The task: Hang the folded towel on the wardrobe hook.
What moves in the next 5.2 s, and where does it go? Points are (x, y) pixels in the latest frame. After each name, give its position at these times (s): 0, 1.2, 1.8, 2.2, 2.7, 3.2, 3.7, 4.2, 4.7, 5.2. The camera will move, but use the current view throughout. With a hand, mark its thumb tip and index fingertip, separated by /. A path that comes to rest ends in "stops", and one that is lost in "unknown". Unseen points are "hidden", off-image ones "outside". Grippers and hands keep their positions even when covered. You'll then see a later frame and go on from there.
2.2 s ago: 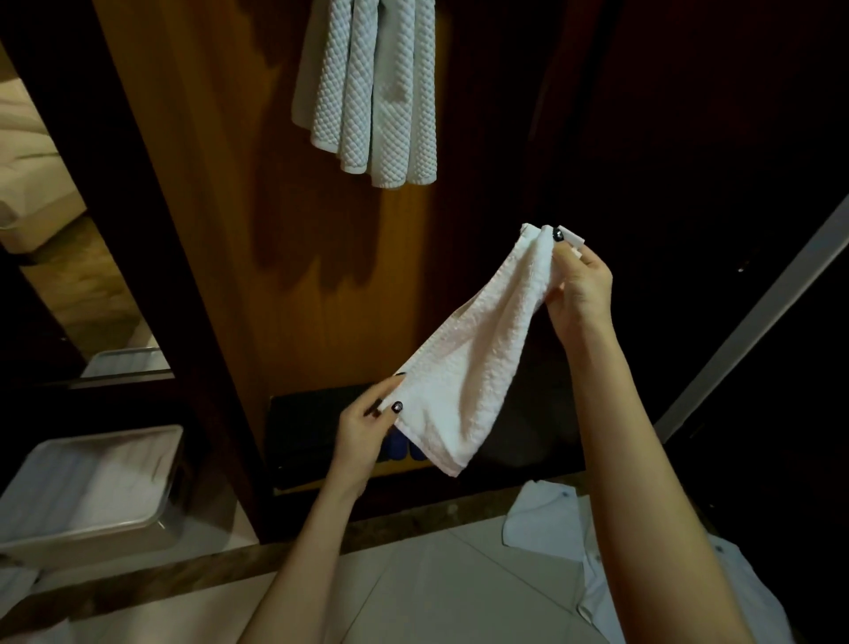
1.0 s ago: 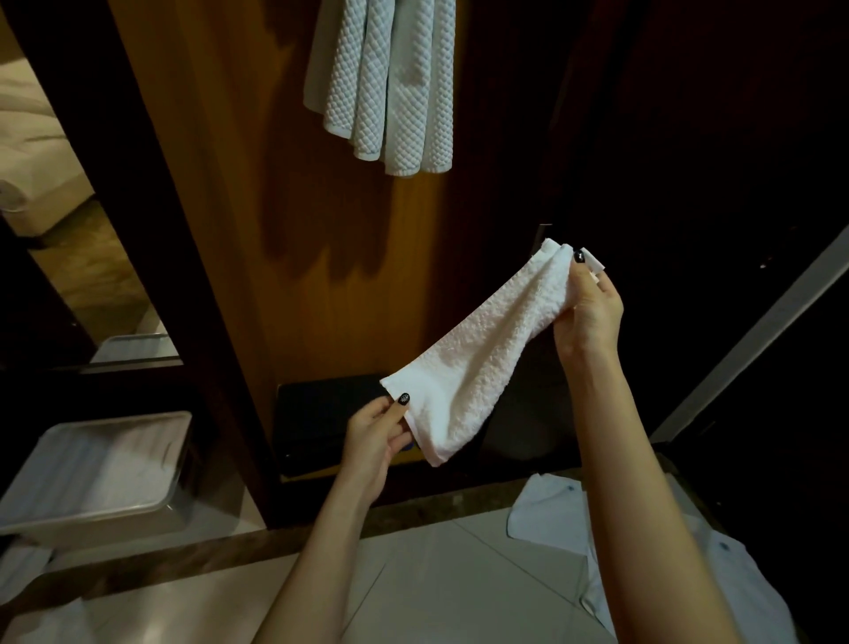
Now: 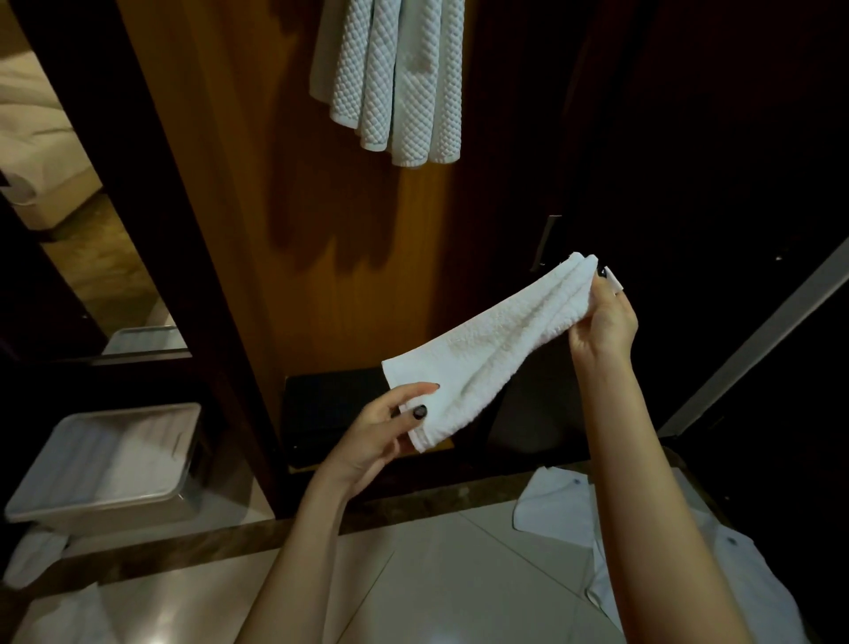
small white towel: (491, 352) (497, 355) (492, 381) (465, 404) (472, 374) (445, 357) (414, 188) outside outside outside
left hand: (433, 404)/(438, 387) (412, 366)/(414, 366) (407, 379)/(390, 396) (381, 390)/(381, 403) (374, 359)/(367, 372) (348, 331)/(342, 334) (330, 183)/(324, 176) outside outside outside
right hand: (582, 276)/(597, 271) (592, 302)/(602, 295) (601, 313)/(598, 298) (544, 347)/(544, 343) (566, 340)/(573, 352) (534, 342)/(530, 348) (531, 176)/(518, 162) outside outside outside

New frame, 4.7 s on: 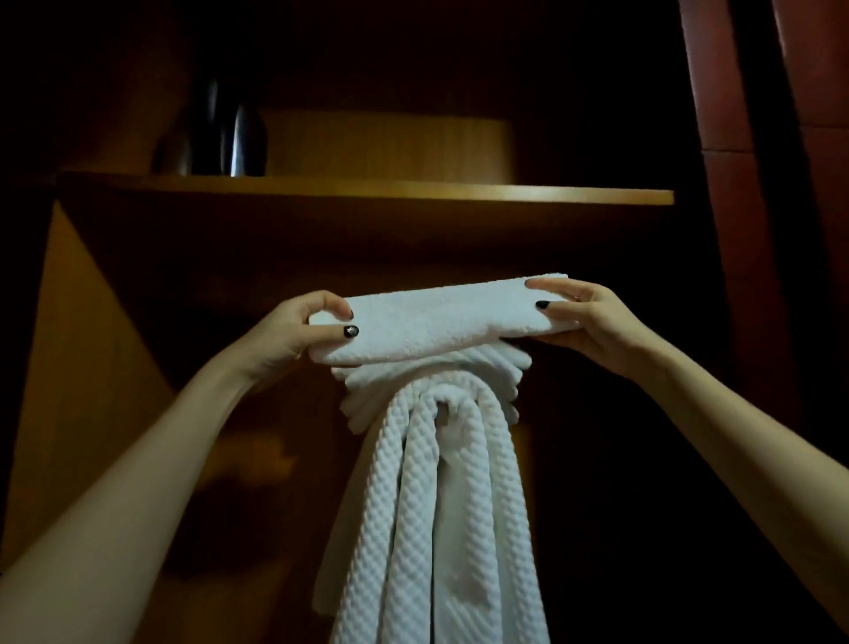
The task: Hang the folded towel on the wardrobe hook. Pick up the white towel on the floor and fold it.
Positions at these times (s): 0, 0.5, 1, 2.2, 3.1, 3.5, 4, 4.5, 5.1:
small white towel: (442, 319) (423, 294) (435, 310) (432, 318) (422, 333) hidden hidden hidden hidden
left hand: (350, 331)/(350, 318) (358, 293)/(351, 282) (358, 314)/(348, 332) (432, 335)/(403, 354) (560, 545)/(563, 499) unknown
right hand: (539, 309)/(526, 286) (492, 290)/(488, 275) (503, 322)/(504, 336) (441, 312)/(447, 321) (689, 642)/(684, 548) unknown

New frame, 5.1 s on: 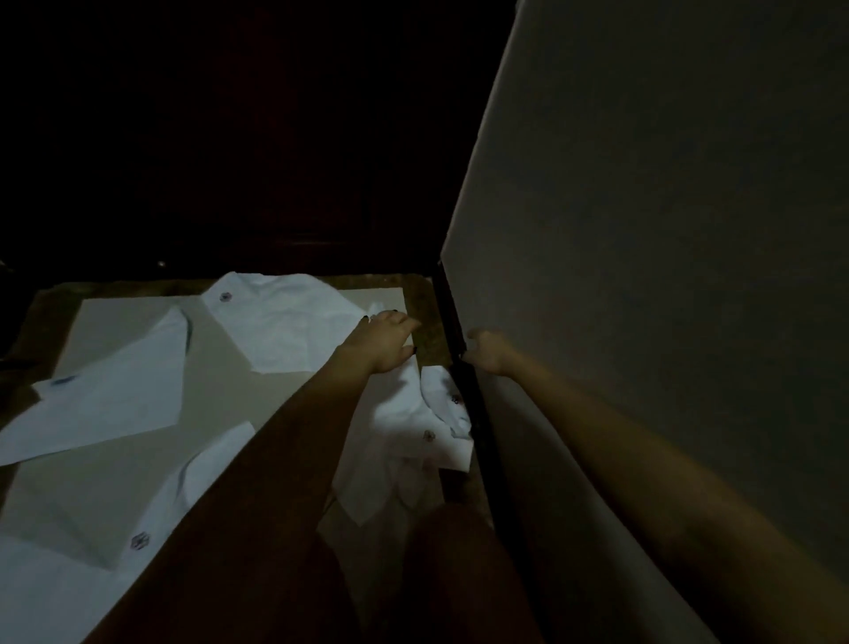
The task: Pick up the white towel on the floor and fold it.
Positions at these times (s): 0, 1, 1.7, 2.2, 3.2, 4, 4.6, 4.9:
small white towel with red logo: (448, 414) (456, 431) (390, 324) (291, 108) hidden hidden hidden hidden
left hand: (412, 345)/(417, 317) (450, 372)/(452, 389) (384, 256)/(377, 268) outside unknown
right hand: (464, 354)/(471, 340) (466, 390)/(454, 382) (397, 242)/(392, 253) (329, 50)/(352, 75) unknown

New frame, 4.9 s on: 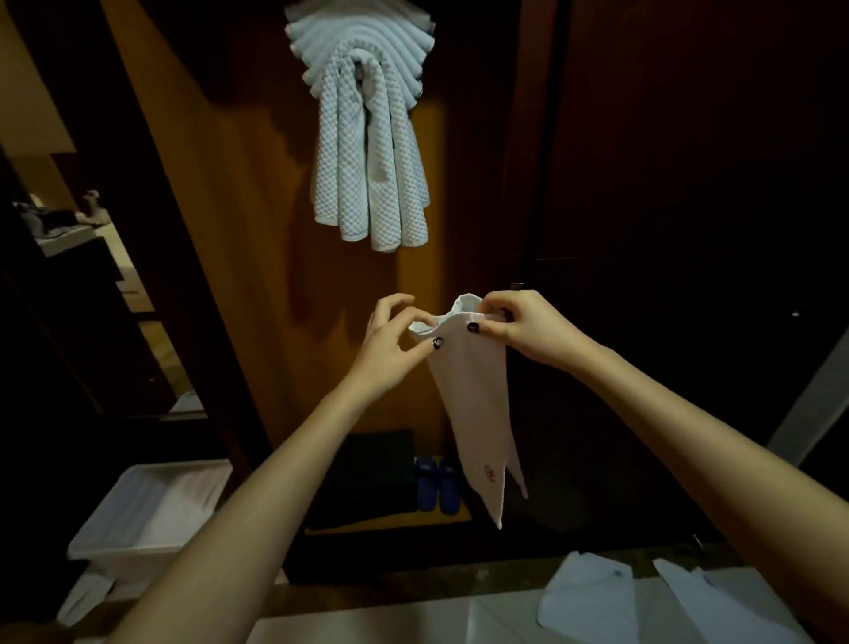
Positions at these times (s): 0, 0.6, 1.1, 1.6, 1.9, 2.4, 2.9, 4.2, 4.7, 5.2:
small white towel with red logo: (475, 398) (402, 416) (356, 437) (389, 422) (361, 444) (338, 445) (351, 462) (369, 387) (401, 398) (397, 411)
left hand: (436, 340)/(439, 328) (373, 328)/(363, 334) (312, 320)/(316, 303) (361, 355)/(356, 365) (363, 356)/(358, 352) (357, 345)/(326, 347) (346, 341)/(322, 348) (353, 296)/(360, 265) (370, 309)/(384, 281) (370, 308)/(385, 276)
right hand: (469, 319)/(476, 327) (454, 331)/(461, 336) (397, 323)/(396, 311) (389, 328)/(387, 332) (406, 350)/(406, 344) (372, 346)/(361, 350) (358, 332)/(361, 342) (368, 366)/(385, 371) (389, 319)/(401, 336) (392, 322)/(390, 335)

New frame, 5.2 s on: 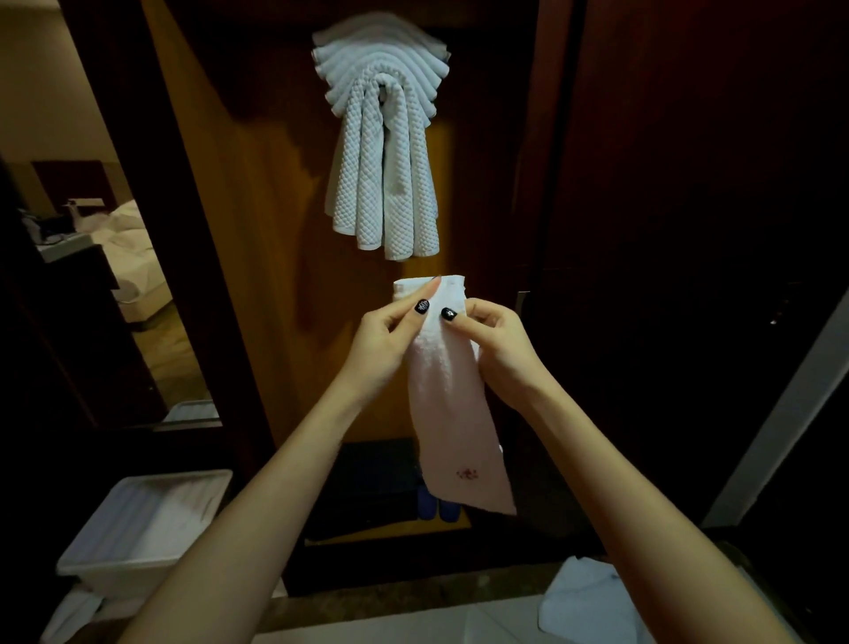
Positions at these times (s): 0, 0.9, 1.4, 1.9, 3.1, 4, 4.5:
small white towel with red logo: (450, 396) (439, 411) (453, 405) (452, 400) (409, 337) (453, 373) (433, 364)
left hand: (427, 303)/(439, 275) (430, 317)/(434, 283) (439, 311)/(450, 282) (433, 317)/(449, 295) (343, 278)/(341, 253) (377, 340)/(364, 324) (382, 299)/(365, 277)
right hand: (445, 316)/(440, 329) (426, 338)/(423, 335) (457, 304)/(458, 325) (456, 294)/(458, 311) (476, 377)/(483, 391) (530, 356)/(537, 383) (495, 417)/(485, 414)

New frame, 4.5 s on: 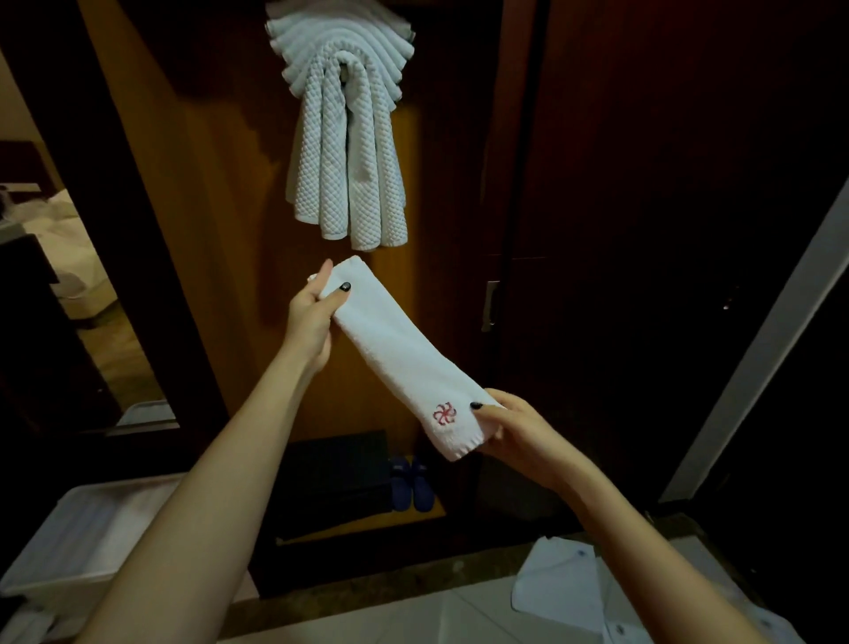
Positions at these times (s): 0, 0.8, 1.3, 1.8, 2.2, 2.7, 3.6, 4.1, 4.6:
small white towel with red logo: (402, 359) (399, 342) (415, 370) (411, 337) (375, 193) (344, 48) (342, 35) (341, 32) (340, 25)
left hand: (346, 292)/(328, 269) (363, 265)/(353, 236) (334, 348)/(336, 308) (325, 331)/(342, 305) (284, 191)/(293, 163) (268, 49)/(268, 25) (297, 66)/(302, 62) (315, 39)/(316, 27) (316, 20)/(320, 19)
right hand: (466, 410)/(455, 408) (450, 417)/(436, 417) (510, 370)/(501, 348) (496, 349)/(488, 330) (459, 202)/(453, 180) (416, 55)/(412, 34) (389, 85)/(382, 79) (365, 43)/(364, 34) (358, 35)/(351, 33)

